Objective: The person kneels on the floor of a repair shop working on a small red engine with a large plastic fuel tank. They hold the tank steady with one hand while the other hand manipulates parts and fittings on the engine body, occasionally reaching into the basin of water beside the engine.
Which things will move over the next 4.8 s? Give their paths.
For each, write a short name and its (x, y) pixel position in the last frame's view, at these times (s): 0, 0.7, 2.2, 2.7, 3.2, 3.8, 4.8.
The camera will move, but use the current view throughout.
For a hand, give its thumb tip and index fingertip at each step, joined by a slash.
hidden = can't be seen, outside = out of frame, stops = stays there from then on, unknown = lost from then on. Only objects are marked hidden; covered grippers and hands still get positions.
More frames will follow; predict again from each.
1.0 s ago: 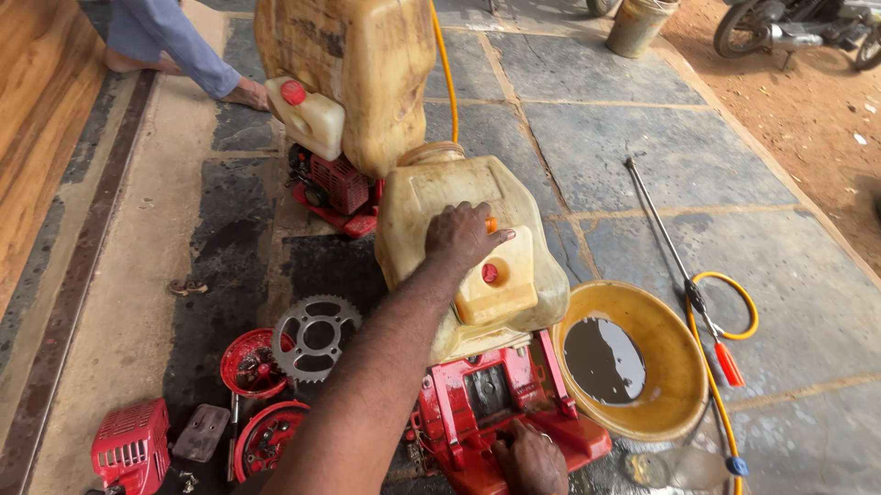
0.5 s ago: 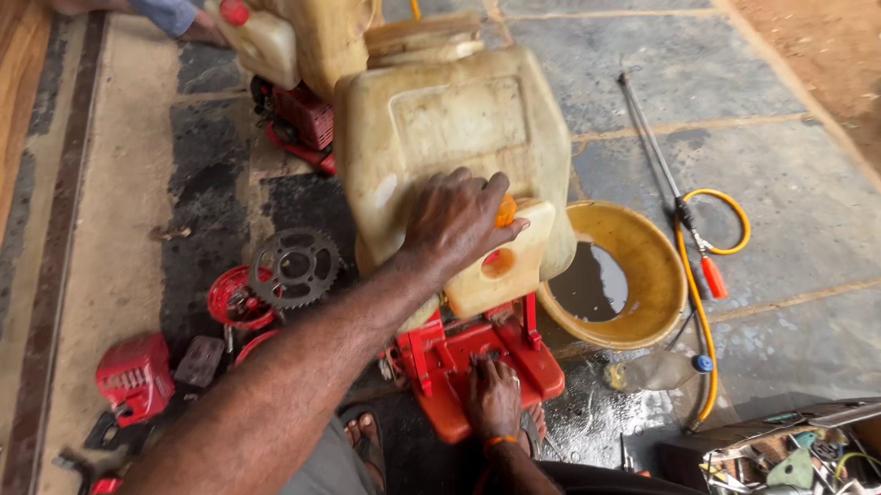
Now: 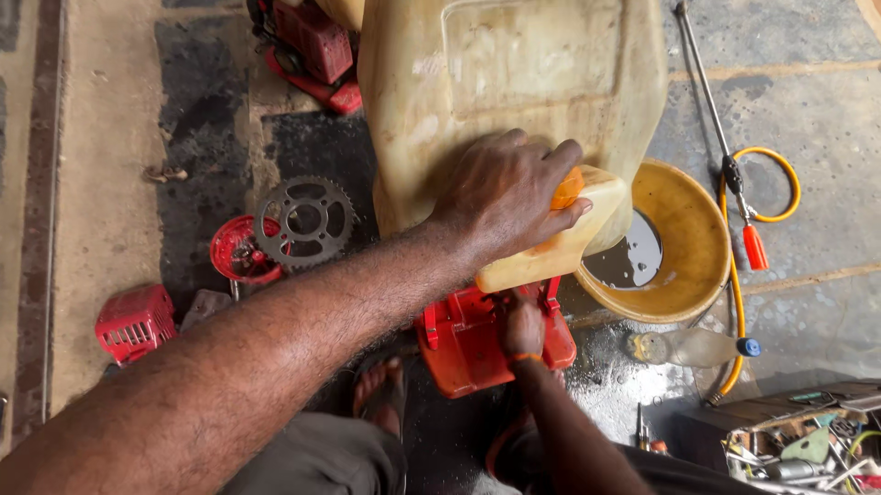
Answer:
sprayer with large yellowed plastic tank and empty red base: (502, 172) (502, 145) (509, 159) (508, 153) (511, 154) (509, 149) (507, 157)
left hand: (584, 212)/(560, 169) (609, 176)/(579, 135) (615, 186)/(590, 145) (615, 190)/(589, 149) (613, 199)/(588, 147) (615, 195)/(592, 140) (614, 207)/(585, 151)
right hand: (497, 301)/(500, 293) (472, 314)/(476, 312) (481, 346)/(485, 345) (491, 334)/(496, 334) (491, 329)/(495, 329) (481, 346)/(486, 347) (514, 223)/(534, 223)

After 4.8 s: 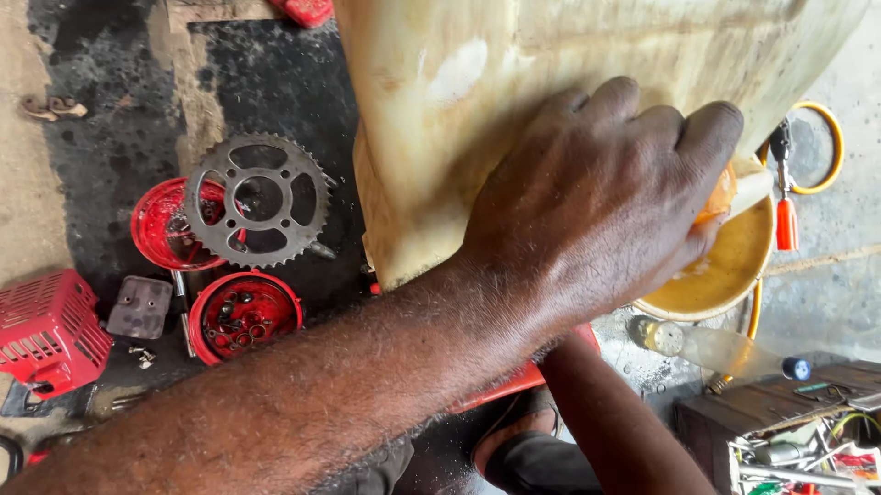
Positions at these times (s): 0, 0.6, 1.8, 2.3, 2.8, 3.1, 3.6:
sprayer with large yellowed plastic tank and empty red base: (557, 138) (544, 128) (548, 132) (552, 136) (547, 136) (536, 135) (558, 190)
left hand: (707, 228)/(688, 147) (682, 222)/(666, 154) (677, 232)/(656, 163) (678, 237)/(669, 162) (673, 234)/(655, 166) (653, 204)/(631, 148) (656, 305)/(637, 237)
right hand: (538, 208)/(563, 209) (540, 201)/(572, 171) (487, 240)/(497, 220) (485, 259)/(490, 244) (478, 271)/(480, 260) (498, 291)/(498, 287) (503, 297)/(511, 281)

